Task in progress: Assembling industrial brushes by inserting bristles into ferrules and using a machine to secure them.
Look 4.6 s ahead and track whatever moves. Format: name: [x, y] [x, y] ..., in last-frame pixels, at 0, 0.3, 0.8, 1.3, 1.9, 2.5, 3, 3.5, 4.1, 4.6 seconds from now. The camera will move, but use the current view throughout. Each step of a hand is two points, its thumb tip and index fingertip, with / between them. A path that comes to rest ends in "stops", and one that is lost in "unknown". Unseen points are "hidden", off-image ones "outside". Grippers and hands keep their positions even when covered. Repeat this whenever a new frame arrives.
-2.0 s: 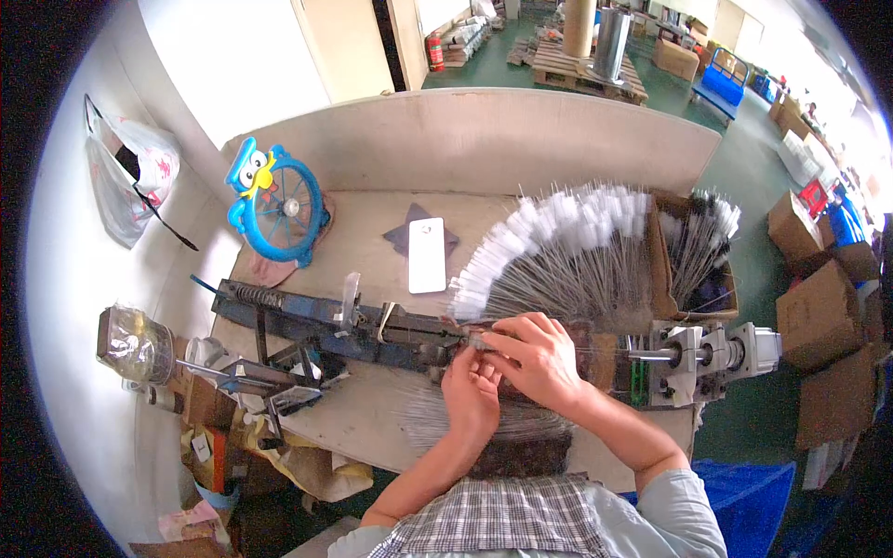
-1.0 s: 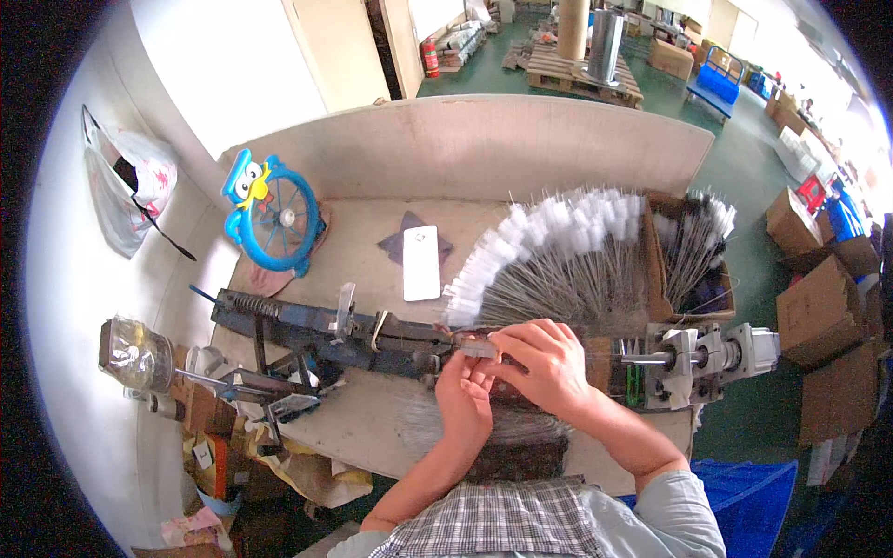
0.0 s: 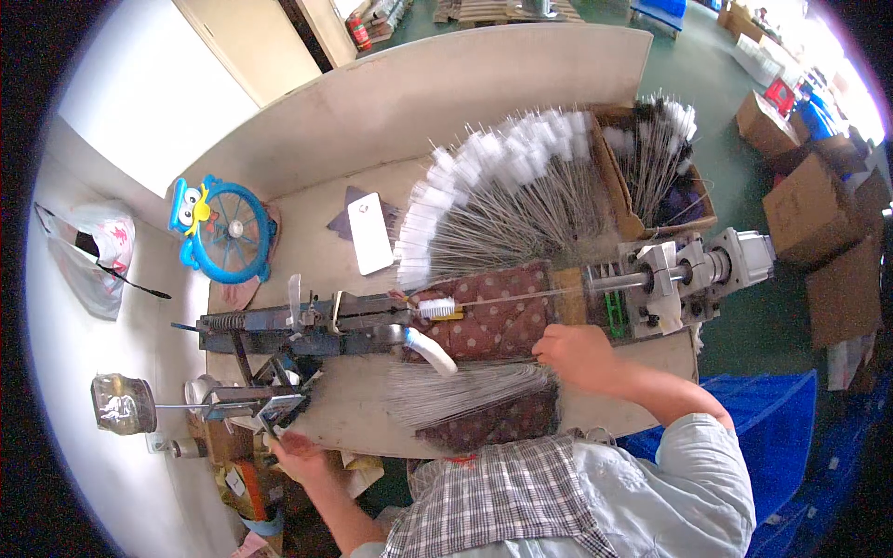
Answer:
white lever handle: [431, 352] [431, 352] [431, 352] [431, 352] [431, 352] [431, 352] [431, 352] [378, 355] [419, 347] [403, 346]
white-bristled wire brush: [437, 307] [437, 307] [437, 307] [437, 307] [446, 269] hidden hidden hidden hidden hidden
thin folded metal wire: hidden hidden [499, 353] [499, 350] hidden hidden [455, 309] [476, 304] [467, 304] [467, 304]
left hand: [269, 439]/[279, 432] [264, 440]/[276, 435] [407, 359]/[411, 345] [369, 367]/[408, 370] [564, 270]/[567, 262] [457, 381]/[462, 367] [466, 370]/[467, 358] [380, 334]/[398, 333] [450, 343]/[441, 345] [336, 376]/[346, 379]
right hand: [545, 362]/[541, 352] [522, 371]/[519, 363] [559, 348]/[549, 342] [562, 343]/[556, 332] [569, 354]/[561, 344] [576, 275]/[576, 270] [474, 319]/[477, 306] [422, 307]/[429, 304] [479, 356]/[463, 345] [453, 294]/[451, 285]

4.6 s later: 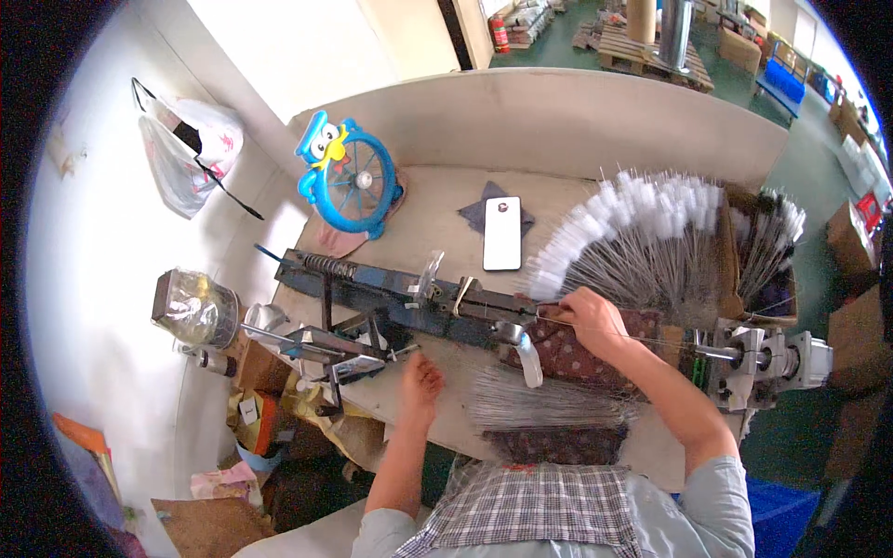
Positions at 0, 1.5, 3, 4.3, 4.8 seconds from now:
white-bristled wire brush: hidden [572, 340] [549, 324] stops
left hand: [421, 355]/[429, 361] [568, 355]/[575, 358] [535, 329]/[550, 329] [548, 331]/[551, 326] [548, 333]/[549, 327]
right hand: [565, 317]/[566, 308] [625, 339]/[626, 323] [558, 338]/[563, 312] [571, 341]/[571, 320] [570, 341]/[570, 321]

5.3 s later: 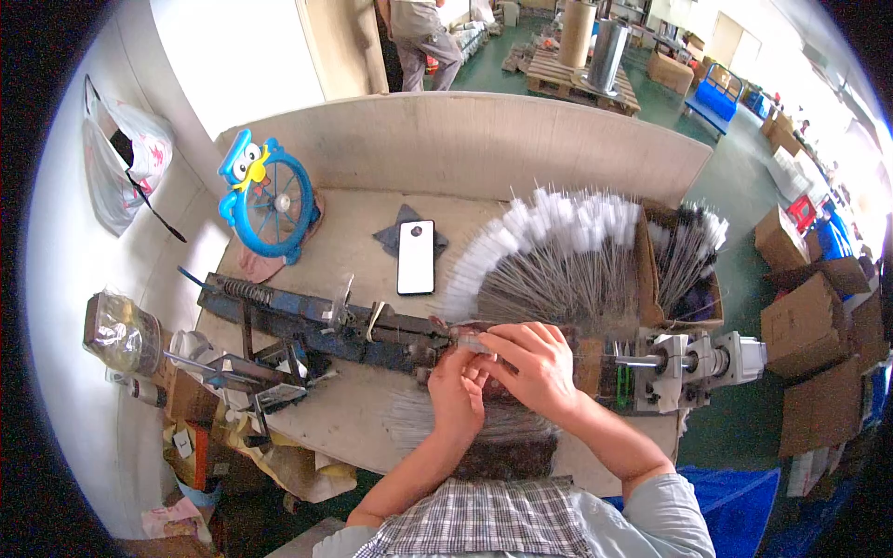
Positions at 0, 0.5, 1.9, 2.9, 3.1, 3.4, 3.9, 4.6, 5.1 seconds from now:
white lever handle: hidden hidden [459, 385] [399, 373] [399, 373] [399, 373] [402, 376] [454, 376] [447, 380]
small yellow bristle guide: hidden [471, 350] [471, 357] [471, 357] [471, 357] [471, 357] [471, 357] [471, 357] [479, 380]
white-bristled wire brush: [472, 342] [475, 345] [479, 347] [453, 321] [460, 307] hidden hidden hidden hidden
thin folded metal wire: hidden hidden hidden [577, 341] [578, 341] [539, 341] [545, 355] [525, 350] [525, 350]
left hand: [460, 348]/[471, 344] [425, 352]/[468, 342] [463, 374]/[466, 378] [542, 346]/[542, 347] [551, 352]/[548, 351] [496, 317]/[496, 309] [420, 387]/[430, 392] [462, 378]/[462, 375] [338, 380]/[346, 386]
right hand: [490, 362]/[490, 342] [523, 367]/[522, 358] [573, 417]/[563, 407] [613, 333]/[607, 322] [608, 336]/[607, 327] [583, 360]/[582, 353] [456, 348]/[465, 345] [501, 390]/[490, 380] [489, 384]/[487, 378]

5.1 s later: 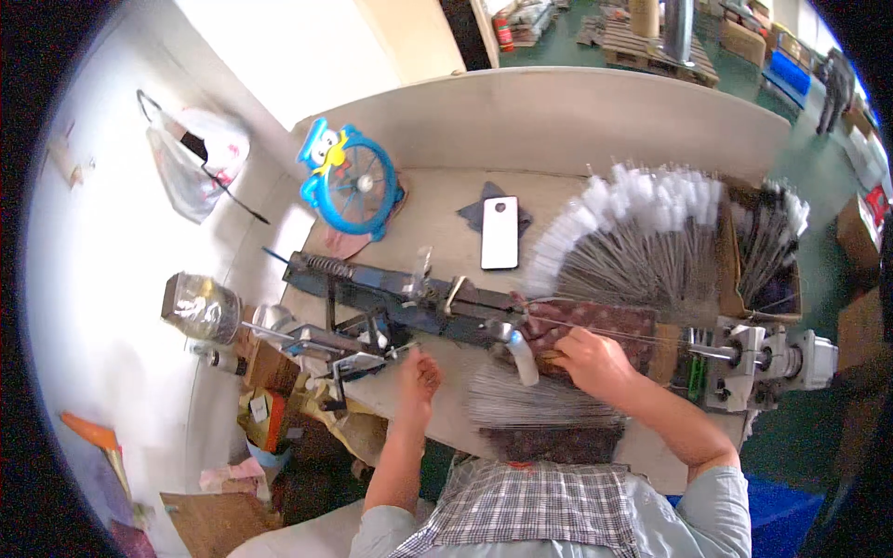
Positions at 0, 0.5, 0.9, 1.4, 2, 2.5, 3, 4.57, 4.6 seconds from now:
small yellow bristle guide: [553, 359] [561, 363] [585, 332] [596, 341] [555, 329] hidden hidden hidden hidden
white-bristled wire brush: hidden hidden [442, 358] [576, 324] [539, 319] [543, 319] [539, 321] [546, 326] [543, 327]
left hand: [415, 352]/[423, 358] [393, 359]/[399, 360] [453, 372]/[452, 372] [568, 333]/[573, 334] [534, 326]/[553, 339] [532, 331]/[538, 324] [538, 329]/[539, 320] [502, 325]/[535, 319] [494, 327]/[533, 320]
right hand: [562, 362]/[560, 357] [574, 368]/[566, 350] [603, 336]/[602, 321] [610, 344]/[607, 331] [557, 323]/[561, 314] [553, 332]/[553, 307] [558, 342]/[555, 321] [582, 348]/[580, 335] [582, 353]/[580, 341]

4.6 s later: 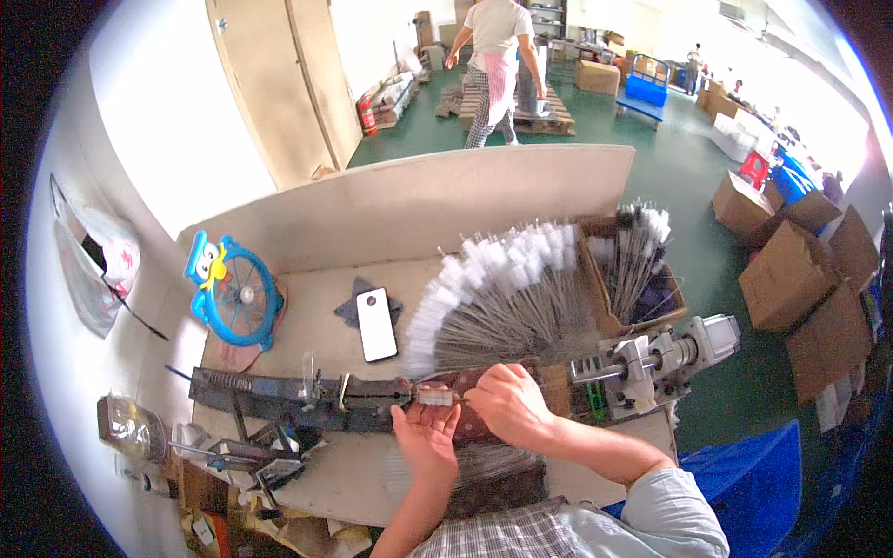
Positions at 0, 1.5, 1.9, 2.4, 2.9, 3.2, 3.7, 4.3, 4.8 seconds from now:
white lever handle: hidden [438, 429] [380, 424] [360, 425] [360, 425] [360, 425] [360, 425] [385, 426] [433, 426]
white-bristled wire brush: [434, 396] [465, 410] [465, 410] [465, 410] hidden hidden hidden hidden hidden
thin folded metal wire: hidden hidden hidden [558, 420] [563, 363] [529, 372] [470, 384] [504, 381] [454, 389]
left hand: [392, 406]/[426, 392] [402, 436]/[408, 431] [360, 409]/[389, 413] [520, 430]/[527, 417] [557, 380]/[554, 369] [506, 354]/[506, 353] [440, 454]/[437, 444] [389, 411]/[411, 414] [435, 416]/[436, 411]
right hand: [479, 409]/[473, 399] [534, 438]/[534, 433] [538, 430]/[536, 425] [585, 424]/[578, 414] [649, 348]/[633, 335] [559, 368]/[556, 362] [540, 385]/[539, 378] [427, 390]/[430, 388] [472, 412]/[463, 407]

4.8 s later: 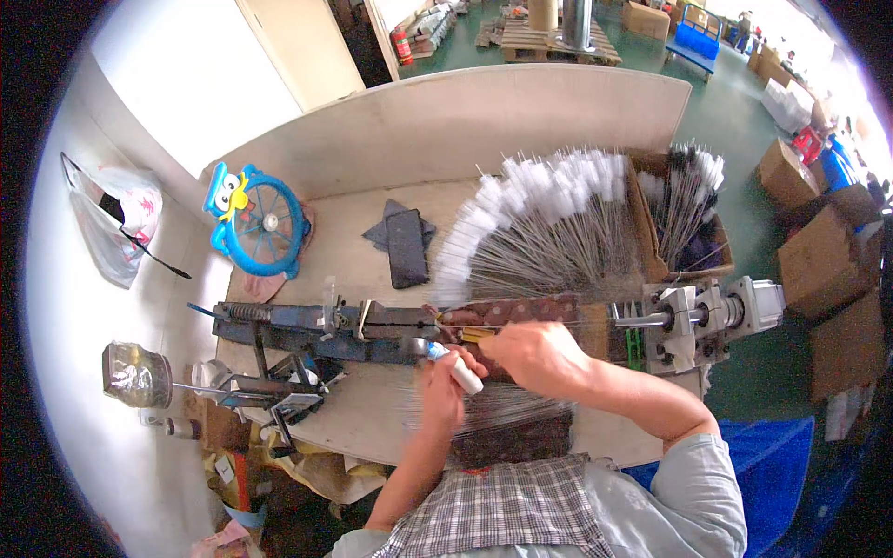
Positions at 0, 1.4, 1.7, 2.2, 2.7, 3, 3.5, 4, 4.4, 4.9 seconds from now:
small yellow bristle guide: [476, 335] [515, 327] [525, 342] hidden hidden hidden hidden hidden hidden [471, 326]
white bristle tuft: hidden [502, 331] [506, 325] [459, 322] [463, 326] [456, 325] [456, 326] [472, 325] [467, 324] [472, 330]
left hand: [462, 356]/[463, 349] [494, 341]/[503, 340] [503, 334]/[509, 333] [455, 336]/[465, 339] [431, 335]/[459, 325] [454, 336]/[459, 330] [460, 336]/[458, 334] [465, 335]/[462, 334] [470, 334]/[464, 330] [421, 340]/[464, 326]
right hand: [502, 355]/[492, 348] [530, 332]/[527, 317] [541, 343]/[534, 326] [473, 325]/[475, 315] [463, 347]/[462, 317] [473, 341]/[465, 322] [477, 346]/[467, 325] [484, 342]/[479, 319] [488, 342]/[483, 322] [512, 348]/[511, 335]

